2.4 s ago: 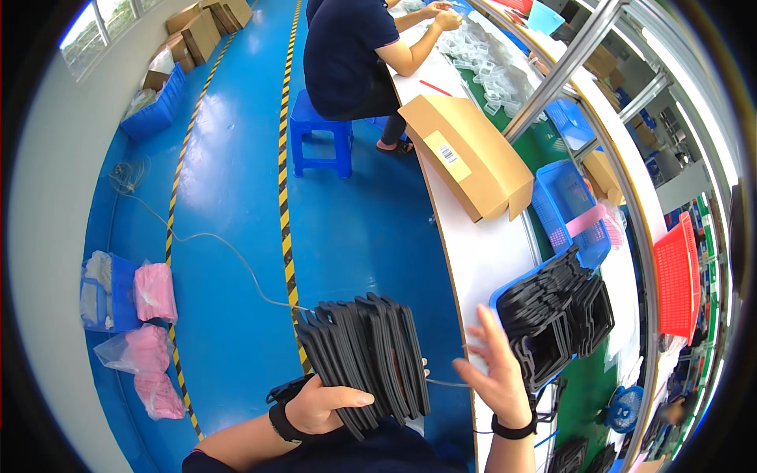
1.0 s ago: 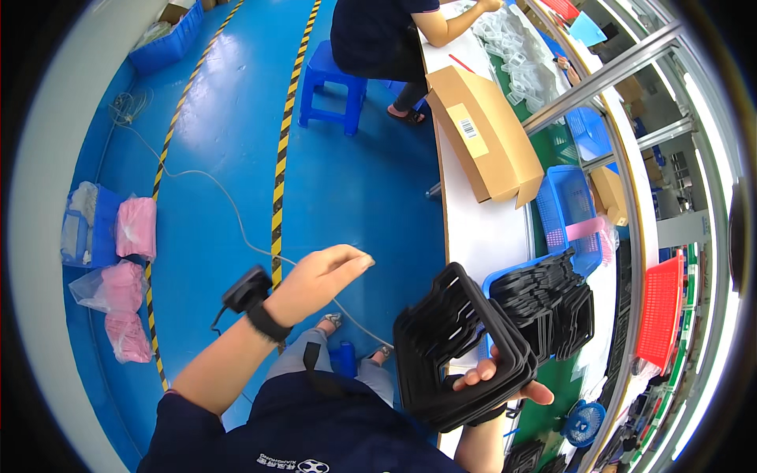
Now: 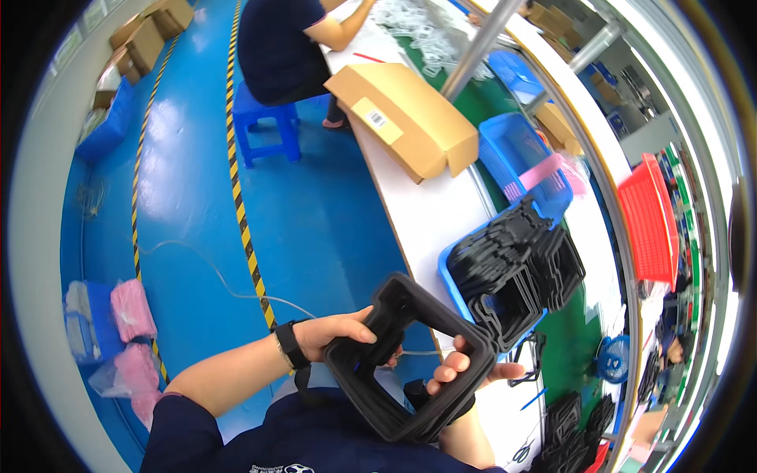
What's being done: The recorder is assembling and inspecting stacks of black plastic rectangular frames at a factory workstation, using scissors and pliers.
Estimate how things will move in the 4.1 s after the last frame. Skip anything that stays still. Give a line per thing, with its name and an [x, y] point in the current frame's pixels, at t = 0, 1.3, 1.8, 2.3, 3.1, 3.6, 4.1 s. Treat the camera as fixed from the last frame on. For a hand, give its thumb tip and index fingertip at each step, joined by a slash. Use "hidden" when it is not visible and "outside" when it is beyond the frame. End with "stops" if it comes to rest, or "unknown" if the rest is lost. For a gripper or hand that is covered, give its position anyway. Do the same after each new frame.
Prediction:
stack of black plastic frames: [409, 357] [503, 311] [507, 303] [494, 300] [514, 302] stops
left hand: [371, 338]/[403, 327] [492, 327]/[485, 317] [498, 326]/[479, 315] [478, 320]/[478, 323] [503, 321]/[488, 321] [510, 326]/[490, 329] [493, 341]/[483, 336]
right hand: [526, 367]/[459, 335] [518, 256]/[507, 252] [536, 307]/[546, 282] [523, 303]/[531, 277] [509, 378]/[514, 372] unknown

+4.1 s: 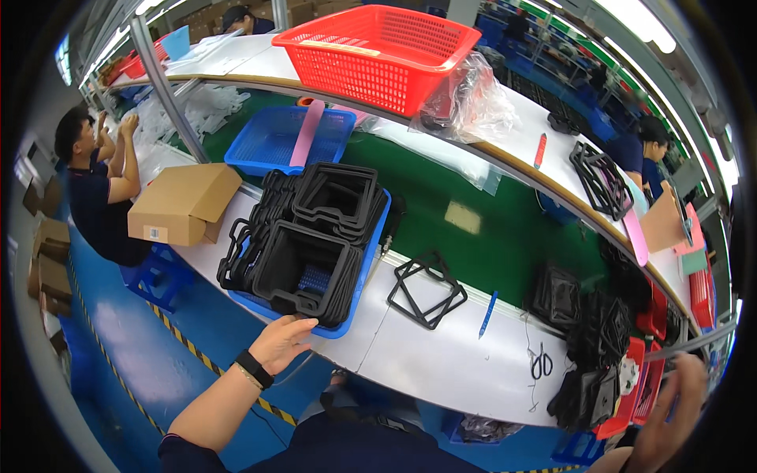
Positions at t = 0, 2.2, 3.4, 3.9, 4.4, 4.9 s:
stool with orange cushion: [411, 455] [411, 455] [411, 455] [371, 459] [390, 465] hidden
left hand: [309, 322]/[312, 320] [124, 252]/[132, 256] [323, 217]/[316, 220] [296, 235]/[286, 231] [191, 293]/[190, 288] [164, 211]/[165, 213]
right hand: [655, 368]/[656, 346] [619, 245]/[638, 171] unknown

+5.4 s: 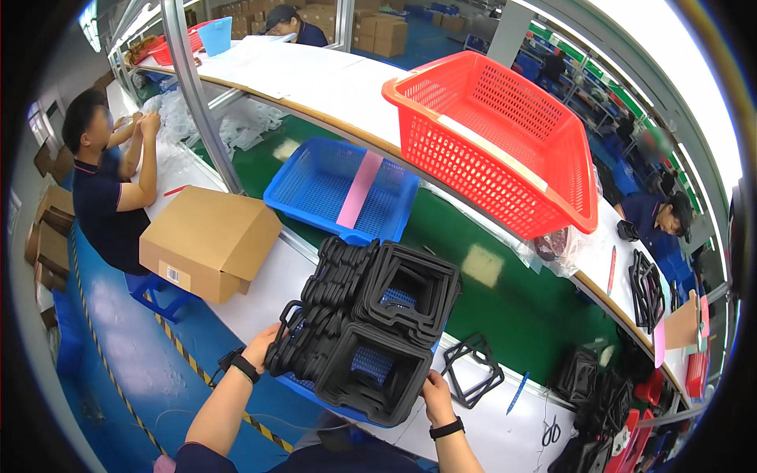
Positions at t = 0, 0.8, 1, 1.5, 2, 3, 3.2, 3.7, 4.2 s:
blue basket of black frames: [369, 329] [394, 336] [406, 336] [418, 327] [423, 322] [425, 309] [410, 304] [343, 282] [310, 256]
empty blue plastic basket: [343, 192] [343, 192] [343, 192] [339, 191] [331, 186] [233, 298] [219, 341] [191, 337] [176, 328]
left hand: [283, 329]/[291, 329] [313, 340]/[321, 334] [329, 336]/[337, 332] [337, 215]/[335, 226] [312, 210]/[314, 207] [162, 315]/[175, 302] [155, 358]/[166, 344] [135, 368]/[144, 346] [117, 361]/[126, 336]
right hand: [419, 375]/[416, 371] [445, 381]/[442, 380] [455, 379]/[453, 381] [464, 375]/[460, 373] [469, 369]/[464, 364] [467, 352]/[472, 341] [454, 350]/[459, 340] [392, 322]/[404, 304] [350, 292]/[365, 270]

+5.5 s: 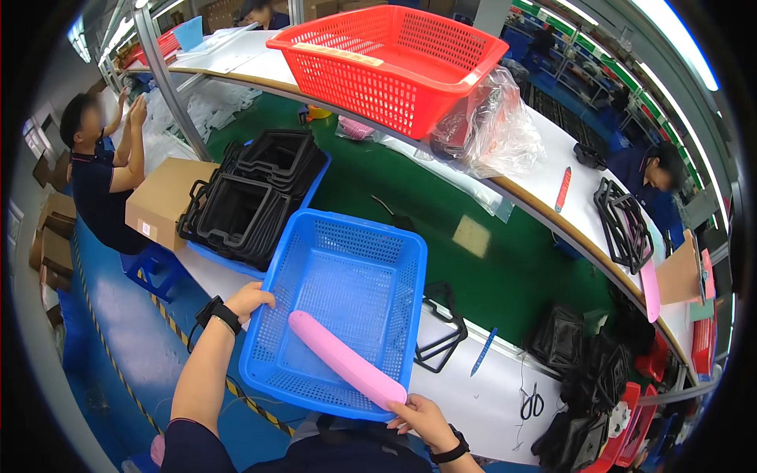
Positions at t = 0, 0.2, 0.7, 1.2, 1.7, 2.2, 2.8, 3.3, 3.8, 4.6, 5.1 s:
empty blue plastic basket: [338, 310] [341, 306] [329, 316] [339, 306] [360, 293] [352, 288] [354, 282] [353, 286] [361, 283] [351, 281] [351, 281]
long pink strip: [347, 361] [345, 350] [355, 325] [355, 325] [352, 292] [377, 304] [555, 173] [559, 184] stops
left hand: [273, 304]/[282, 295] [277, 300]/[286, 291] [270, 306]/[281, 299] [279, 295]/[288, 287] [283, 337]/[270, 328] [262, 317]/[265, 316] [252, 316]/[260, 322] [346, 384]/[346, 372] [333, 349]/[343, 352] [234, 268]/[238, 271] [225, 263]/[225, 262]
right hand: [389, 403]/[389, 409] [384, 400]/[407, 397] [408, 301]/[410, 291] [420, 306]/[422, 301] [362, 332]/[373, 326] [399, 365]/[403, 360] [567, 176]/[567, 183] [393, 387]/[389, 385] [356, 368]/[357, 367] [412, 403]/[406, 409] [395, 385]/[395, 381]

